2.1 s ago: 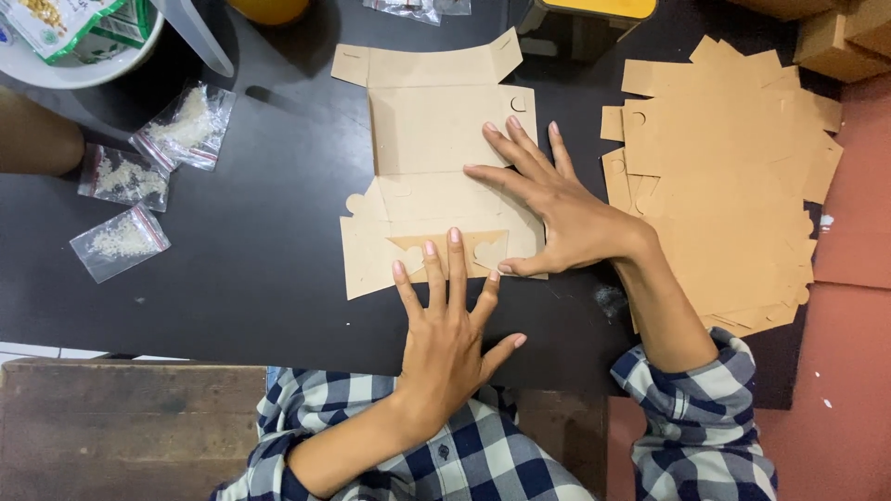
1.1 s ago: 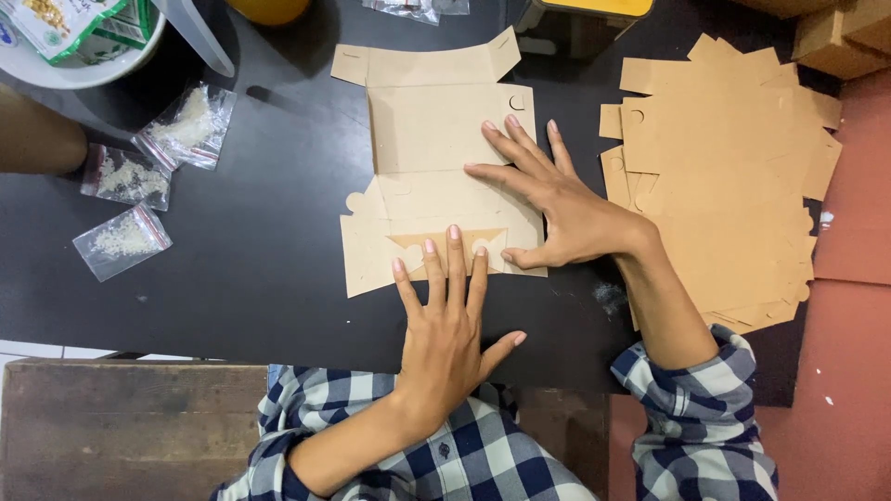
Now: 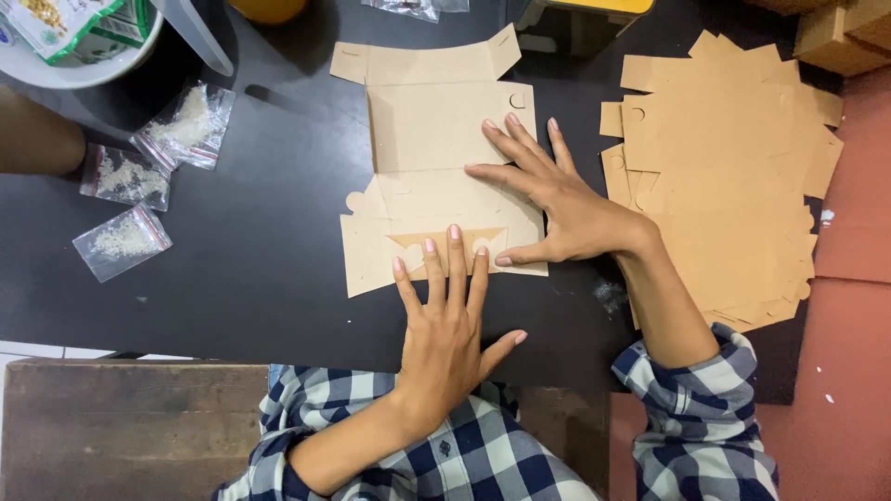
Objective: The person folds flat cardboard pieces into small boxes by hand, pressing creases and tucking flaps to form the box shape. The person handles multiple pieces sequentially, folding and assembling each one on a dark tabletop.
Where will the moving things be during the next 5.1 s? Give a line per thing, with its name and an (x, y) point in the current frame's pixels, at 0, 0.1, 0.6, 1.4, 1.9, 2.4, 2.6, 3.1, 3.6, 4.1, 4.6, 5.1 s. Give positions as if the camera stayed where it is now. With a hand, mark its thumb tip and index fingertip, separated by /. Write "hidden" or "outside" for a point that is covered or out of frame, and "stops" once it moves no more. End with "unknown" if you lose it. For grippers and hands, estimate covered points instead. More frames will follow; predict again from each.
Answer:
left hand: (527, 334)/(485, 242) (526, 333)/(486, 242) (527, 334)/(486, 244) (527, 334)/(486, 244) (527, 334)/(486, 244) (484, 334)/(471, 254) (434, 328)/(400, 241) (383, 280)/(356, 206) (377, 237)/(372, 211) (385, 248)/(374, 217) (386, 263)/(373, 209) (382, 250)/(373, 203)
right hand: (495, 259)/(465, 170) (496, 260)/(465, 171) (495, 253)/(465, 170) (494, 253)/(466, 172) (493, 254)/(465, 173) (490, 254)/(461, 177) (468, 271)/(434, 200) (443, 270)/(414, 264) (447, 267)/(419, 271) stops

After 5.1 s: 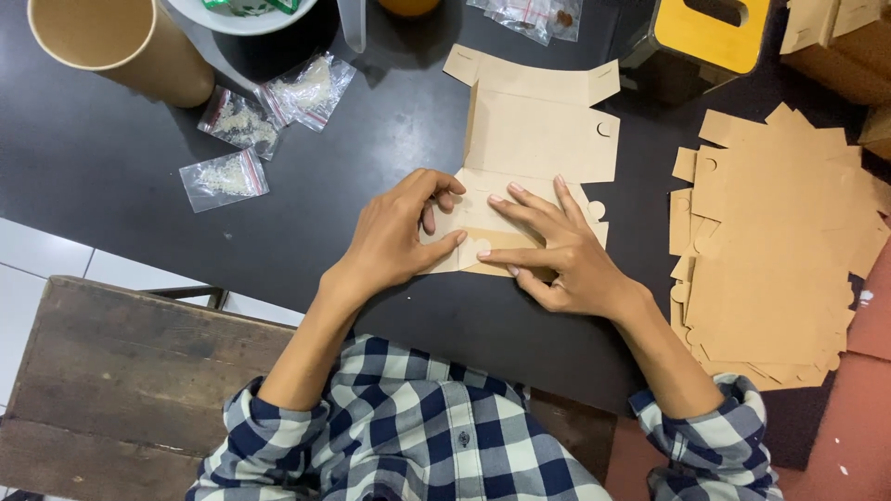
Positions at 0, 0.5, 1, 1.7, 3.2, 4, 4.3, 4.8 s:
die-cut kraft cardboard box blank: (530, 175) (532, 175) (531, 176) (531, 175) (529, 176) (533, 177) (536, 184) (470, 252)
left hand: (455, 238)/(459, 192) (454, 264)/(462, 200) (459, 228)/(458, 199) (463, 262)/(464, 213) (479, 257)/(471, 225) (466, 293)/(497, 301) (477, 314)/(502, 322) (523, 380)/(552, 366)
right hand: (511, 262)/(484, 260) (511, 263)/(485, 260) (510, 260)/(485, 258) (510, 260)/(485, 257) (551, 261)/(526, 216) (604, 291)/(598, 282) (604, 311)/(631, 280) (601, 296)/(593, 280)

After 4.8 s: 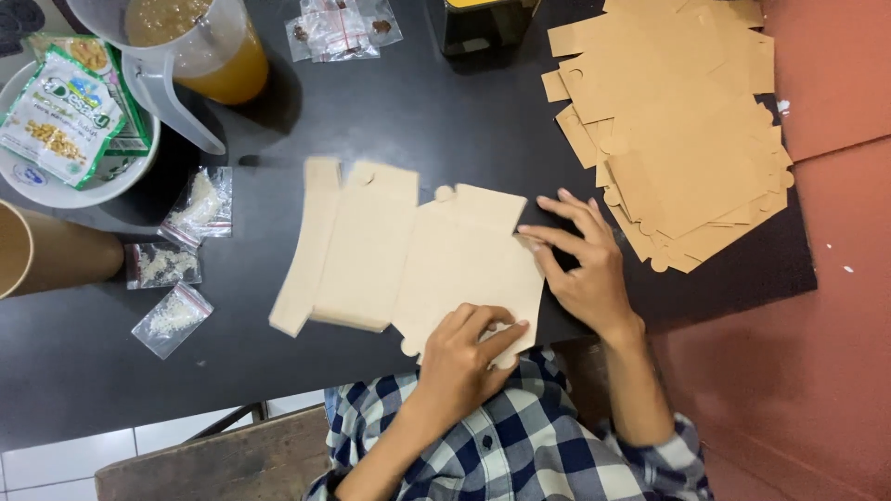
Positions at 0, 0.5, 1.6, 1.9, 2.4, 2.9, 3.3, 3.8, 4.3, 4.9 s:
die-cut kraft cardboard box blank: (408, 264) (384, 260) (365, 216) (352, 193) stops
left hand: (513, 347)/(525, 323) (501, 272)/(510, 261) (437, 221)/(451, 217) (426, 185)/(437, 178) (430, 185)/(437, 170) (429, 180)/(436, 166) (429, 179)/(438, 164) (431, 181)/(438, 167) (431, 186)/(439, 171) (438, 195)/(444, 177)
right hand: (537, 241)/(521, 231) (528, 256)/(496, 227) (515, 244)/(490, 232) (477, 169)/(475, 154) (458, 171)/(455, 165) (463, 161)/(461, 160) (463, 161)/(459, 159) (458, 165)/(451, 145) (456, 172)/(443, 145) (450, 179)/(437, 156)

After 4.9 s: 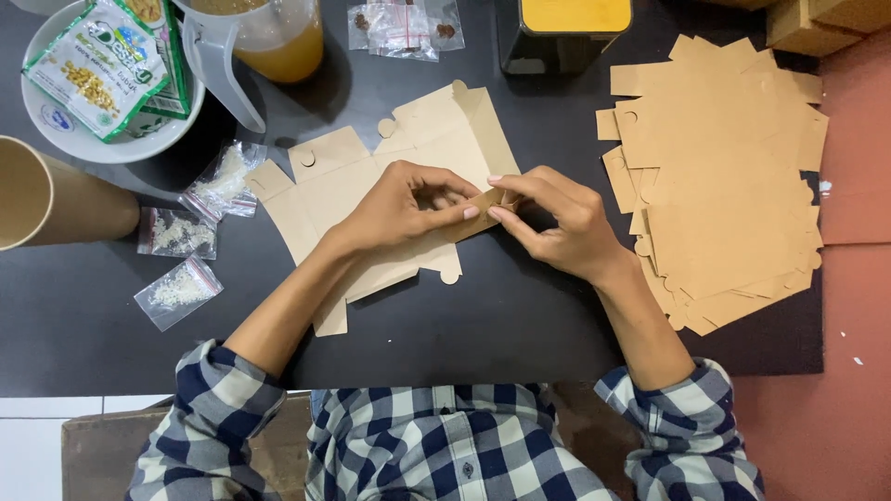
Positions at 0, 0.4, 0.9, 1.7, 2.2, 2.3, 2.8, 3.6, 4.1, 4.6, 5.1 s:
die-cut kraft cardboard box blank: (386, 203) (382, 204) (399, 219) (418, 213) (415, 203) (415, 202) (403, 251) (425, 252) (438, 220) (432, 225) (424, 219)
left hand: (478, 218)/(488, 201) (479, 222)/(482, 215) (486, 272)/(488, 264) (442, 318)/(446, 314) (375, 300)/(381, 296) (371, 298)/(377, 294) (472, 307)/(491, 302) (491, 288)/(503, 282) (480, 288)/(489, 264) (462, 282)/(462, 207) (436, 286)/(443, 212)
right hand: (494, 204)/(488, 181) (517, 187)/(494, 179) (521, 175)/(510, 148) (553, 215)/(524, 157) (554, 233)/(524, 213) (548, 236)/(522, 214) (548, 173)/(546, 168) (528, 277)/(522, 259) (550, 238)/(545, 216) (558, 235)/(507, 208) (480, 273)/(455, 235)

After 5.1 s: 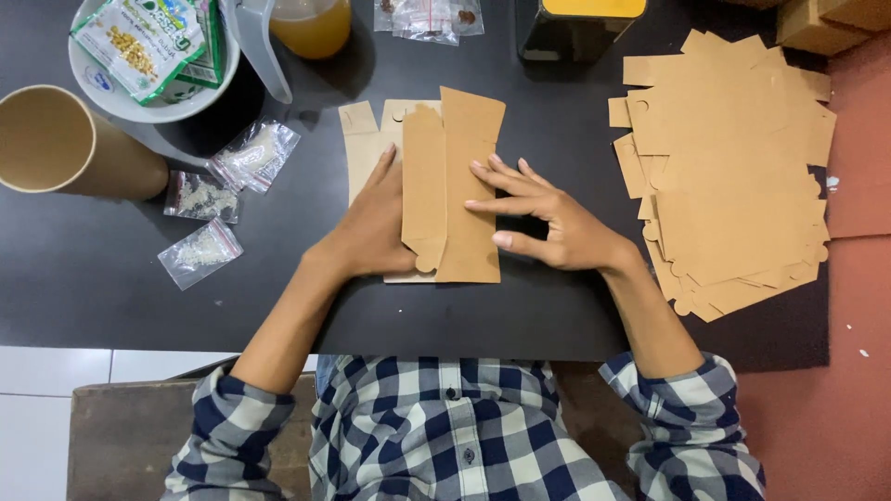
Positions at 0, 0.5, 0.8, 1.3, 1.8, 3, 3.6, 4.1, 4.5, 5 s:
left hand: (447, 258)/(457, 188) (473, 255)/(468, 145) (473, 252)/(464, 139) (465, 227)/(463, 136) (460, 231)/(457, 144) (462, 232)/(459, 144) (447, 262)/(457, 140) (455, 234)/(439, 107) (413, 148)/(393, 121) (418, 149)/(402, 124)
right hand: (491, 241)/(468, 206) (480, 249)/(459, 207) (472, 193)/(465, 135) (466, 164)/(478, 95) (464, 239)/(462, 113) (470, 221)/(471, 111) (439, 247)/(415, 196) (474, 170)/(476, 109) stops

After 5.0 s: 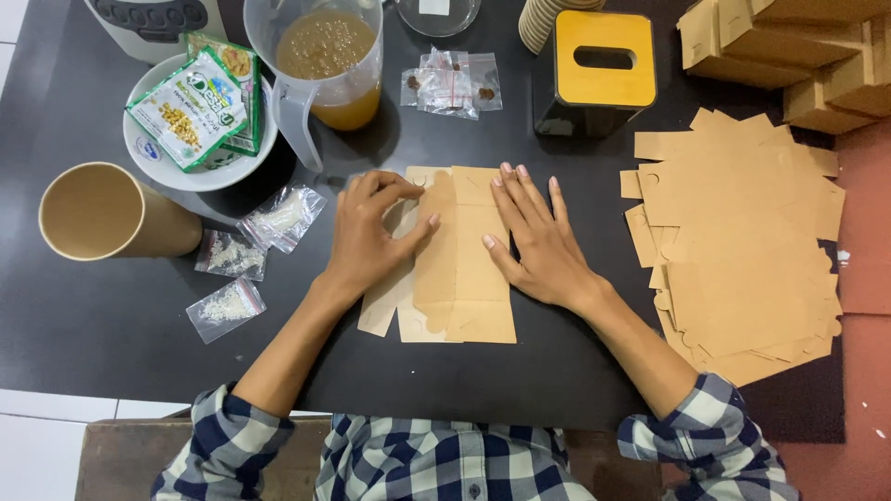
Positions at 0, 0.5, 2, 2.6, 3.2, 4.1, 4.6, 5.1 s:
die-cut kraft cardboard box blank: (447, 255) (452, 256) (471, 259) (461, 258) (464, 261) (507, 268) (506, 266) (501, 261)
left hand: (435, 219)/(421, 195) (444, 233)/(440, 162) (483, 310)/(492, 247) (390, 215)/(358, 184) (377, 214)/(360, 189) (470, 285)/(476, 241) (510, 396)/(538, 293) (484, 287)/(462, 194)
right hand: (486, 240)/(491, 181) (511, 219)/(504, 202) (599, 162)/(574, 162) (478, 260)/(465, 210) (475, 262)/(464, 213) (579, 177)/(561, 156) (512, 223)/(497, 179) (512, 219)/(500, 178)

